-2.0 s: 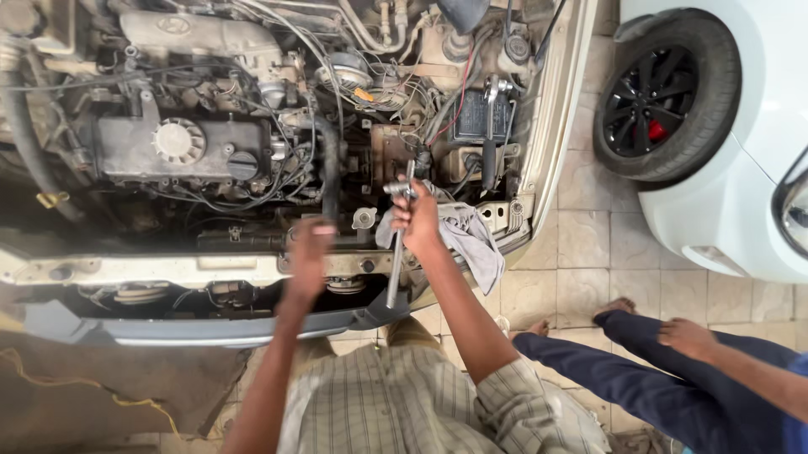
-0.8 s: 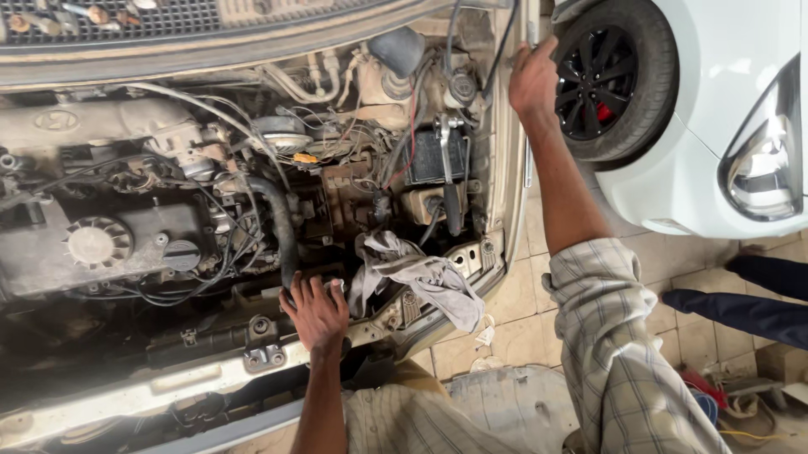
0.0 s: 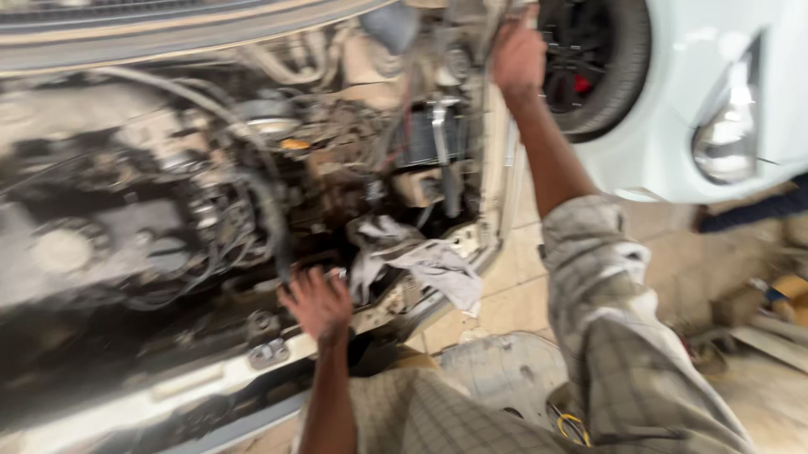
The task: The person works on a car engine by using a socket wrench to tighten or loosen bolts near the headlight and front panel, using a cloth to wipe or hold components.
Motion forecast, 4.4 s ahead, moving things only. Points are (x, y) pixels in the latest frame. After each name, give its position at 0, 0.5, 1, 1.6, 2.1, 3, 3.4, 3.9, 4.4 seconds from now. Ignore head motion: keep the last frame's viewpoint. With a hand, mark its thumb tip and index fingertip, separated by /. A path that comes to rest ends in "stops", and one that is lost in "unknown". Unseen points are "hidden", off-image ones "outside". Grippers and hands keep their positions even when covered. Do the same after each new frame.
long chrome socket wrench: (516, 95) (505, 90) (474, 94) (476, 101) (482, 93) (526, 86) (536, 88) (535, 130) (549, 272)
left hand: (330, 271)/(314, 271) (325, 270)/(307, 270) (342, 283)/(326, 288) (344, 283)/(328, 286) (345, 280)/(328, 280) (367, 277)/(346, 280) (376, 278)/(353, 278) (368, 299)/(346, 298) (367, 319)/(351, 313)
right hand: (506, 25)/(535, 6) (502, 47)/(507, 36) (490, 28)/(511, 24) (500, 29)/(520, 36) (521, 19)/(504, 39) (545, 72)/(523, 97) (560, 77)/(531, 106) (546, 97)/(537, 129) (547, 249)/(544, 262)

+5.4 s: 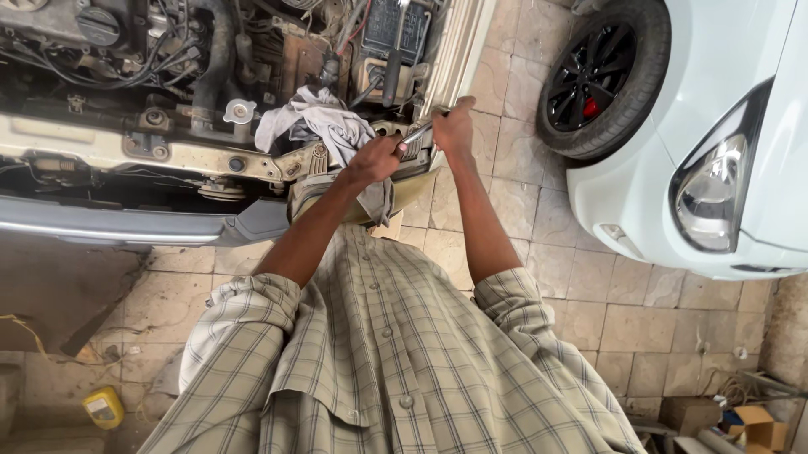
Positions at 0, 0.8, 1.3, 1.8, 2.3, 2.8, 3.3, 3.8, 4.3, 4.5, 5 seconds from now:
grey cloth rag: (324, 130) (324, 130) (324, 130) (324, 130) (324, 130) (324, 130) (340, 122) (353, 117) (363, 114) (366, 112) (388, 116)
left hand: (403, 146)/(402, 146) (401, 135)/(403, 134) (404, 159)/(408, 141) (403, 154)/(412, 136) (403, 146)/(410, 125) (414, 152)/(406, 141) (380, 144)/(369, 141) (400, 152)/(389, 151) (406, 144)/(398, 130) (395, 140)/(402, 125) (397, 138)/(407, 121)
right hand: (439, 110)/(462, 101) (449, 103)/(462, 105) (455, 114)/(462, 114) (458, 110)/(466, 113) (456, 102)/(459, 106) (442, 99)/(449, 101) (458, 94)/(462, 98) (474, 97)/(476, 98) (483, 91)/(494, 93) (503, 76)/(524, 69) (480, 72)/(511, 79)

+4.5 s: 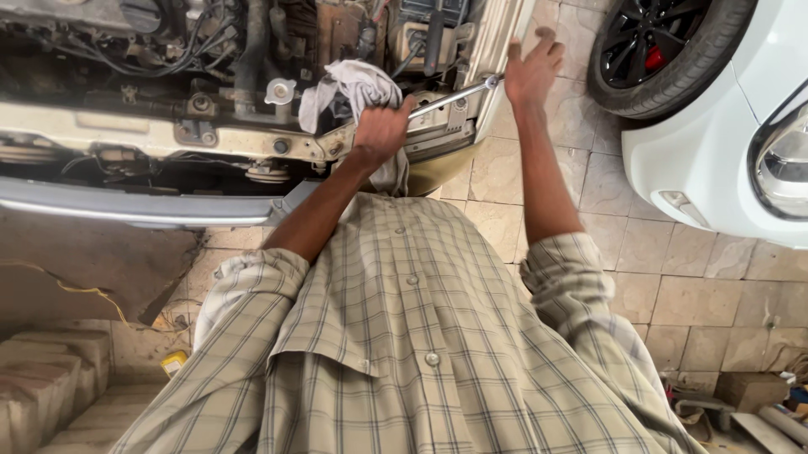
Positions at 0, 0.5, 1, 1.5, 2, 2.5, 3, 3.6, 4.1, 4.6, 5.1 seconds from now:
long chrome socket wrench: (436, 105) (435, 115) (438, 109) (434, 110) (430, 102) (439, 120) (428, 98) (431, 107) (439, 128) (430, 136) (425, 151)
grey cloth rag: (362, 92) (355, 111) stops
left hand: (400, 119)/(407, 103) (398, 117)/(409, 98) (392, 116)/(412, 95) (393, 119)/(410, 105) (386, 119)/(402, 109) (408, 144)/(401, 131) (388, 108)/(395, 83) (379, 119)/(403, 102) (415, 127)/(412, 127) (416, 170)/(407, 160) (427, 169)/(420, 179)
right hand: (517, 39)/(542, 28) (494, 36)/(532, 40) (490, 31)/(532, 32) (490, 34)/(535, 36) (488, 36)/(529, 35) (490, 32)/(534, 28) (494, 34)/(529, 34) (494, 43)/(534, 36) (514, 80)/(525, 73) (472, 62)/(472, 54) (451, 44)/(439, 59)

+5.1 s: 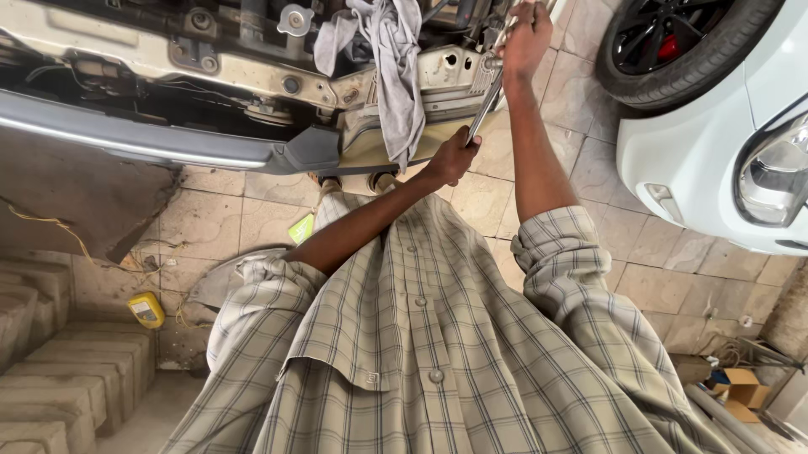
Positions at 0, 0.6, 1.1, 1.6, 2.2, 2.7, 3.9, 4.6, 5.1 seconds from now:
long chrome socket wrench: (480, 117) (478, 113) (476, 78) (469, 56) (467, 46) (474, 41) (485, 89) (547, 102) (596, 74)
left hand: (481, 137)/(470, 146) (466, 138)/(457, 133) (454, 90)/(442, 83) (430, 56)/(426, 47) (429, 29)/(440, 16) (435, 32)/(435, 17) (475, 108)/(448, 109) (578, 131)/(582, 126) (545, 114)/(533, 104)
right hand: (533, 1)/(514, 16) (512, 19)/(517, 27) (523, 29)/(526, 33) (511, 37)/(522, 43) (526, 43)/(528, 44) (530, 33)/(539, 36) (514, 37)/(524, 42) (530, 61)/(545, 31) (567, 68)/(561, 46)

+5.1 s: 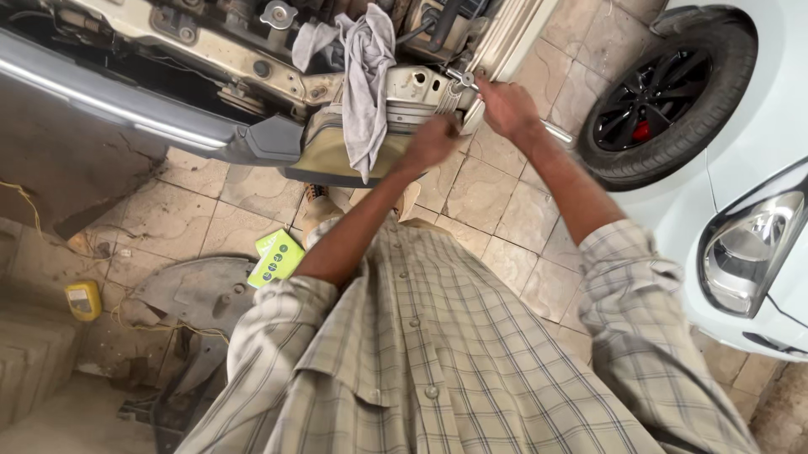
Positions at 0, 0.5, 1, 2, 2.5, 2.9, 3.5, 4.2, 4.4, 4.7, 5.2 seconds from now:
long chrome socket wrench: (511, 107) (494, 104) (502, 75) (479, 109) (469, 47) (414, 11) (369, 88) (439, 122) (450, 135) (497, 85) (485, 27)
left hand: (465, 138)/(457, 128) (470, 83)/(476, 61) (455, 111)/(448, 102) (446, 98)/(438, 78) (436, 81)/(423, 71) (424, 61)/(418, 71) (433, 165)/(423, 154) (453, 65)/(459, 54) (445, 58)/(445, 45) (461, 61)/(442, 57) (452, 73)/(440, 64)
right hand: (485, 98)/(481, 78) (479, 97)/(490, 63) (506, 80)/(499, 77) (483, 114)/(484, 116) (478, 35)/(474, 24) outside (323, 101)/(338, 97) (432, 169)/(419, 154) (449, 164)/(458, 159) (519, 100)/(516, 97) outside

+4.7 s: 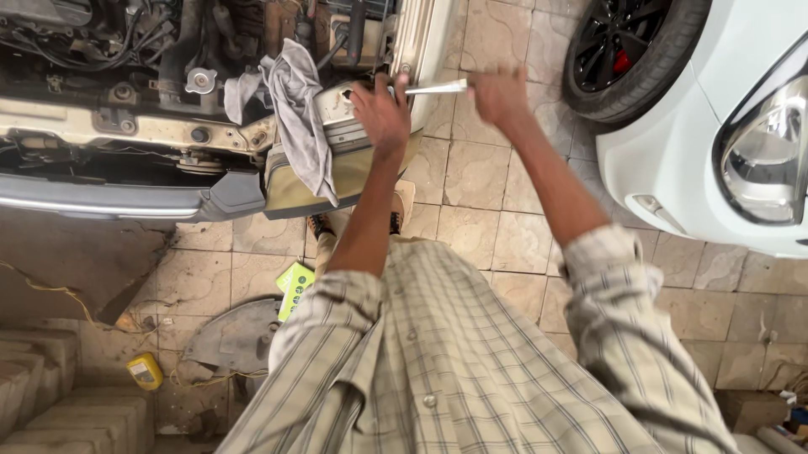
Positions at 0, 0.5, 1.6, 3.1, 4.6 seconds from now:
long chrome socket wrench: (448, 87) (419, 36) (377, 99) (437, 15) (374, 90)
left hand: (403, 77)/(384, 78) (399, 89)/(386, 84) (412, 47)/(396, 18) (402, 61)/(386, 59) (329, 146)/(312, 124)
right hand: (477, 94)/(473, 91) outside (354, 147)/(356, 139) outside (340, 137)/(334, 132)

